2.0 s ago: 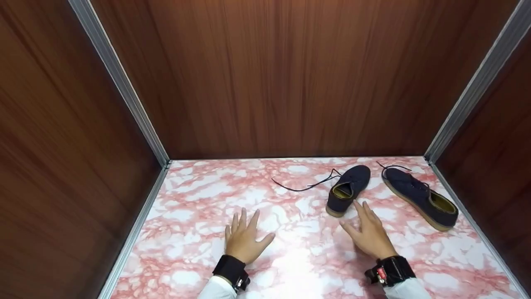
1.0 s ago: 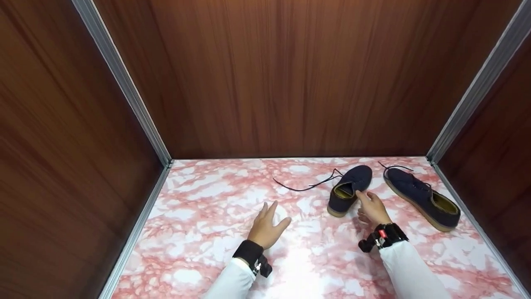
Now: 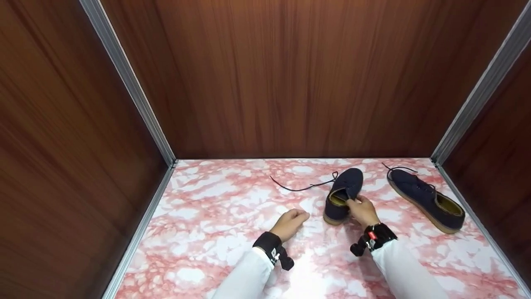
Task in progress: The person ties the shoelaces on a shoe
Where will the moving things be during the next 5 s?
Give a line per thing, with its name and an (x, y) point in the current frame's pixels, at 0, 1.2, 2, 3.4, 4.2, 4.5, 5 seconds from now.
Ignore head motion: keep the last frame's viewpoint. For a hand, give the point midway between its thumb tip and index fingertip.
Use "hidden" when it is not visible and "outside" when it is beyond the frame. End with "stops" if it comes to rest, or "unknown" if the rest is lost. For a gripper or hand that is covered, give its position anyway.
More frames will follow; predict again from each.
navy suede shoe: (344, 194) (300, 220) (294, 223) (294, 223) (290, 233) stops
dark shoelace: (325, 183) (283, 198) (277, 201) (280, 207) (289, 213) stops
left hand: (312, 213) (296, 221) (291, 225) (291, 220) (287, 230) (289, 230) (293, 227)
right hand: (356, 195) (314, 221) (308, 223) (306, 204) (312, 210) stops

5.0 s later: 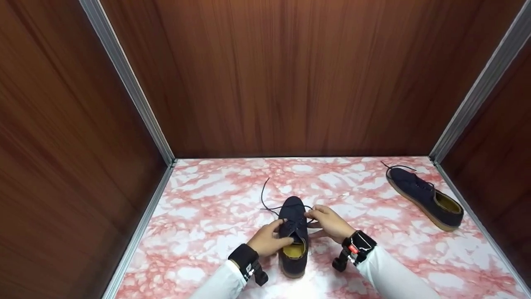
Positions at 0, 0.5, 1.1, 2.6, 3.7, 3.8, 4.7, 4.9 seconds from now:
dark shoelace: (293, 214) (293, 216) (295, 221) (296, 222) (303, 222) (303, 222) (305, 213) (304, 211)
left hand: (293, 226) (294, 218) (291, 214) (289, 186) (298, 210) (299, 210) (304, 216) (305, 218)
right hand: (313, 212) (316, 209) (320, 198) (332, 192) (334, 193) (334, 192) (317, 181) (309, 179)

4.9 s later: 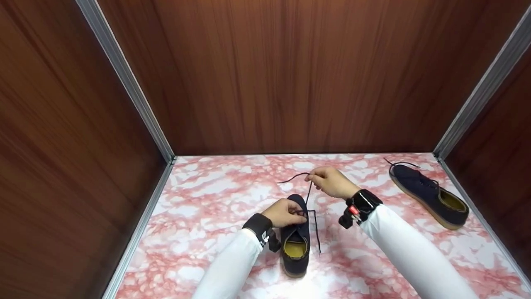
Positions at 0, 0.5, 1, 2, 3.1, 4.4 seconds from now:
left hand: (307, 217) (302, 215) (301, 214) (303, 204) (297, 205) (297, 204)
right hand: (311, 177) (313, 174) (326, 197) (321, 215) (339, 219) (323, 209)

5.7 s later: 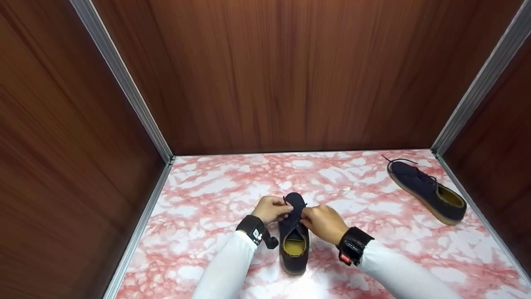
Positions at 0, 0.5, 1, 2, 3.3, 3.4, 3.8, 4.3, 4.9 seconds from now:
right hand: (306, 218) (306, 220) (322, 212) (313, 202) (304, 205) (304, 206) (304, 205) (314, 189) (322, 177)

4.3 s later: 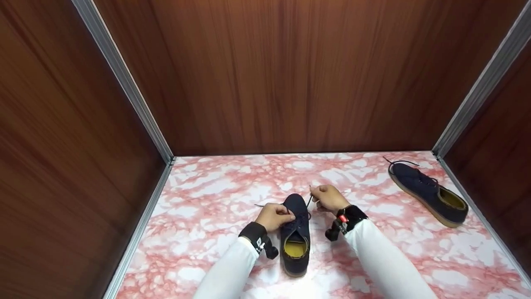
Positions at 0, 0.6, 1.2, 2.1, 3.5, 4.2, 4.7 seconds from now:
left hand: (297, 215) (296, 215) (294, 207) (286, 199) (279, 191) (283, 196) (280, 198)
right hand: (315, 191) (324, 179) (320, 185) (323, 186) (320, 191) (321, 193) (327, 195)

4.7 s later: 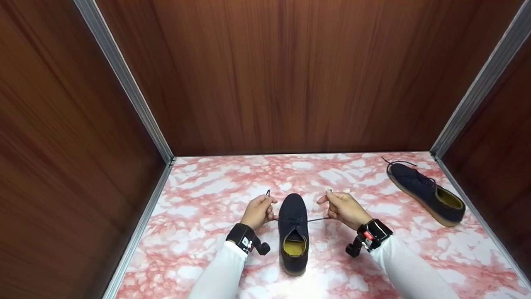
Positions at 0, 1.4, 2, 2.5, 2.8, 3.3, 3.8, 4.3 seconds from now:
left hand: (279, 198) (272, 209) (274, 207) (274, 206) (276, 214) (277, 219) (277, 214) (279, 206)
right hand: (326, 195) (335, 206) (331, 204) (331, 202) (334, 205) (337, 209) stops

